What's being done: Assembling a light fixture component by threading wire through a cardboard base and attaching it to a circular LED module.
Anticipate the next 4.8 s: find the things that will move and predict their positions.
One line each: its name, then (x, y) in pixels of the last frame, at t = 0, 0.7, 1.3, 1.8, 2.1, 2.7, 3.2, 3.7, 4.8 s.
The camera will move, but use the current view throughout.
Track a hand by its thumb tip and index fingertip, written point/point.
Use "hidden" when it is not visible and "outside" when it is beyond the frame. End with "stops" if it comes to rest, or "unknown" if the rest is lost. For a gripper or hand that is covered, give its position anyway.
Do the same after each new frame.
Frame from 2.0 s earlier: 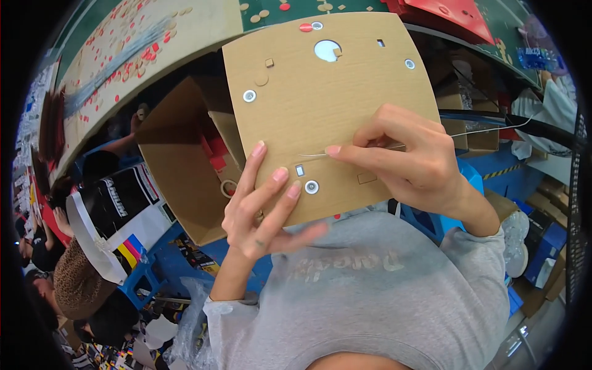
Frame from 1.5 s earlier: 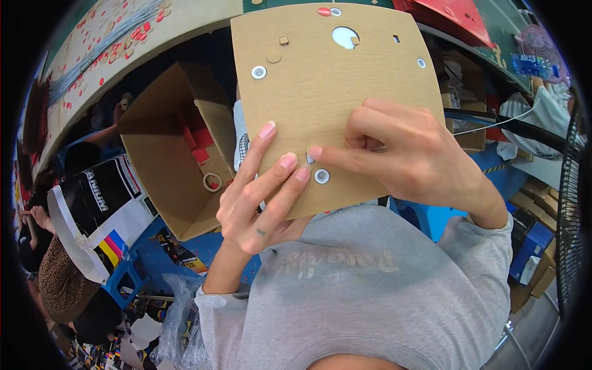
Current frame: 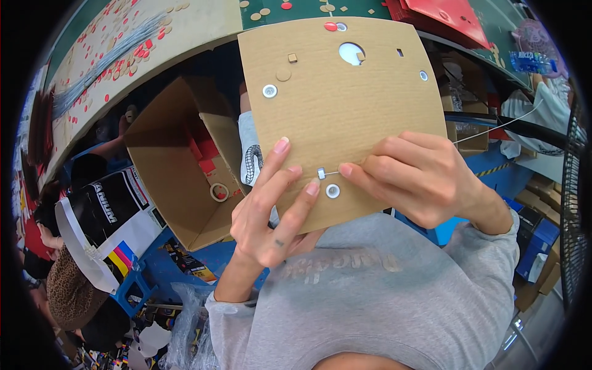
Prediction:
square cardboard base with red face: (340, 120) (345, 119) (351, 123) (358, 127) (349, 124) (347, 124) (354, 131) (358, 134) (385, 131)
thin silver wire: (462, 140) (454, 141) (458, 151) (450, 167) (448, 158) (430, 153) (455, 160) (452, 177) (451, 184)
left hand: (322, 193)/(314, 179) (321, 194)/(304, 165) (309, 196)/(303, 157) (315, 181)/(303, 177) (297, 177)/(286, 185) (295, 128)/(274, 86) (363, 167)/(390, 105) (374, 188)/(392, 103) (391, 194)/(399, 96)
right hand: (389, 191)/(351, 162) (373, 188)/(342, 165) (391, 189)/(369, 166) (363, 225)/(352, 176) (354, 214)/(333, 172) (400, 234)/(412, 190) (551, 114)/(550, 83) (440, 105)/(416, 86) (414, 127)/(418, 116)

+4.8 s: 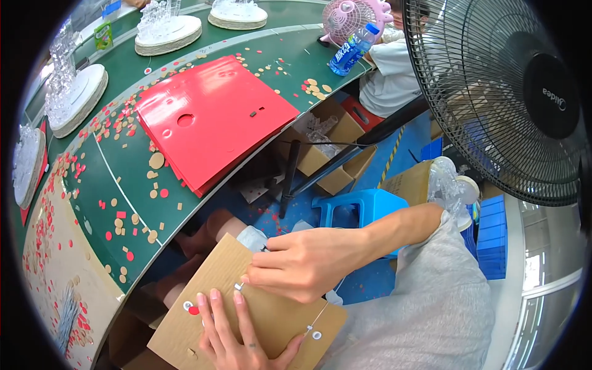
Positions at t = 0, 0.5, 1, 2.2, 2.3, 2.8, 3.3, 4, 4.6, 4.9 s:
square cardboard base with red face: (254, 314) (250, 314) (249, 312) (254, 319) (256, 319) (248, 315) (241, 326) (250, 325) (253, 310) (252, 316)
thin silver wire: (338, 289) (331, 298) (338, 290) (332, 289) (334, 284) (344, 288) (336, 299) (326, 311) (324, 231) (291, 245)
left hand: (299, 335)/(239, 294) (295, 337)/(236, 295) (292, 340)/(238, 294) (283, 338)/(240, 289) (279, 337)/(239, 288) (274, 330)/(240, 286) (282, 335)/(241, 295) (274, 337)/(226, 300) (221, 297)/(216, 299) (203, 334)/(201, 335)
right hand: (277, 276)/(272, 268) (280, 281)/(277, 271) (282, 279)/(275, 271) (278, 266)/(265, 258) (277, 266)/(269, 257) (283, 262)/(265, 256) (289, 275)/(258, 268) (282, 286)/(268, 278) (270, 305)/(260, 289) (277, 303)/(266, 288)

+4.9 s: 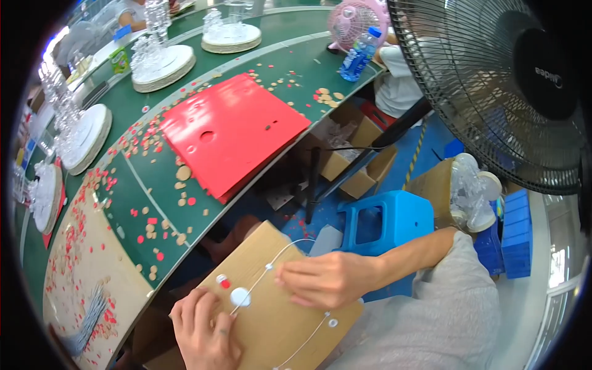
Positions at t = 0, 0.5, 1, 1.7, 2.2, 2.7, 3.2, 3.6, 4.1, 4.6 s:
square cardboard base with red face: (270, 305) (262, 319) (265, 328) (253, 327) (253, 323) (258, 315) (268, 314) (252, 304) (264, 299) (261, 301)
thin silver wire: (310, 240) (328, 298) (305, 319) (272, 258) (266, 254) (313, 298) (293, 344) (255, 272) (286, 243) (279, 258)
left hand: (224, 320)/(221, 320) (209, 327)/(168, 298) (209, 325)/(186, 306) (219, 328)/(177, 303) (221, 328)/(175, 297) (229, 324)/(193, 288) (231, 329)/(220, 325) (198, 341)/(202, 343) (207, 340)/(207, 334) (200, 348)/(214, 339)
right hand: (295, 294)/(285, 280) (262, 307)/(227, 313) (261, 317)/(220, 330) (266, 310)/(221, 314) (267, 305)/(226, 308) (264, 300)/(229, 306) (222, 321)/(185, 313) (282, 299)/(253, 261) (319, 292)/(306, 265) (303, 294)/(284, 265)

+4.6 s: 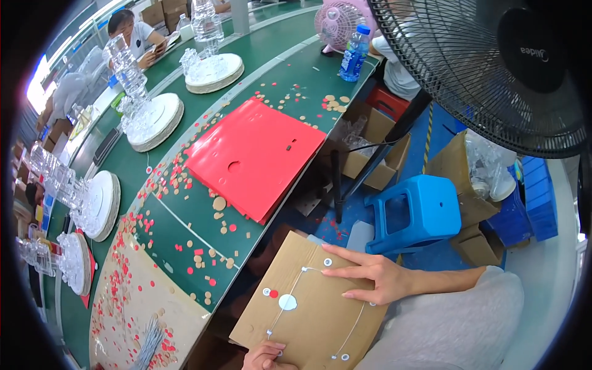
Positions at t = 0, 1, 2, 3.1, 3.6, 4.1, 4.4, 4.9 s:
square cardboard base with red face: (310, 310) (296, 322) (319, 329) (321, 319) (331, 314) stops
thin silver wire: (319, 270) (310, 285) (356, 347) (367, 330) (366, 334) (369, 328) stops
left hand: (263, 362)/(273, 352) outside/(258, 362) (269, 332)/(266, 338) (284, 315)/(281, 320) (280, 322)/(278, 327) (287, 338)/(283, 315) (295, 323)/(284, 309) (295, 324)/(286, 313)
right hand: (345, 296)/(324, 275) (375, 300)/(351, 295) (303, 305)/(280, 307) (298, 304)/(293, 302) (294, 312)/(293, 310) (294, 314)/(293, 311) (291, 302)/(290, 303) (289, 309)/(288, 303)

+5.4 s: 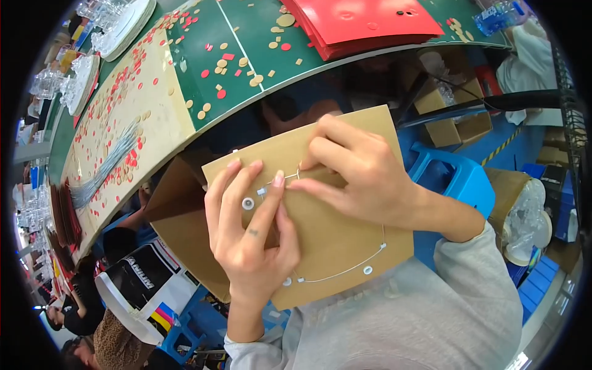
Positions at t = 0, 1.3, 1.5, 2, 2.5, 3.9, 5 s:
square cardboard base with red face: (314, 211) (314, 212) (316, 210) (316, 219) (309, 205) (495, 48) hidden
thin silver wire: (344, 270) (344, 269) (349, 271) (347, 274) (345, 266) (513, 71) hidden
round white LED lamp with clear ornament: hidden hidden hidden hidden hidden (447, 100) outside
left hand: (271, 207)/(281, 177) (277, 202)/(280, 177) (282, 206)/(291, 175) (287, 209)/(294, 180) (277, 208)/(274, 172) outside unknown
right hand: (299, 186)/(317, 168) (310, 185)/(299, 172) (307, 171)/(308, 165) (312, 171)/(309, 135) (362, 89)/(343, 71) (474, 83)/(474, 73) outside

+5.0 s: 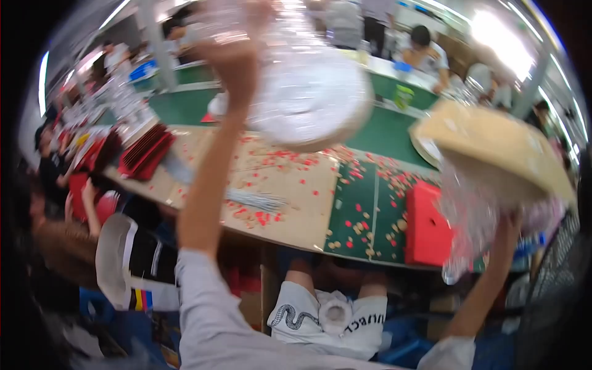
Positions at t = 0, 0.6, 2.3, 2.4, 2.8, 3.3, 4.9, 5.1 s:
square cardboard base with red face: (495, 148) (370, 129) hidden hidden hidden hidden hidden hidden
round white LED lamp with clear ornament: (476, 199) (382, 108) hidden hidden hidden hidden hidden hidden
round white LED lamp with clear ornament: (301, 92) hidden (383, 354) (364, 346) (350, 327) (359, 317) stops
right hand: (484, 194)/(489, 186) (383, 104)/(383, 102) (416, 342)/(438, 323) (397, 338)/(420, 316) (386, 315)/(403, 294) (370, 360)/(371, 361) unknown

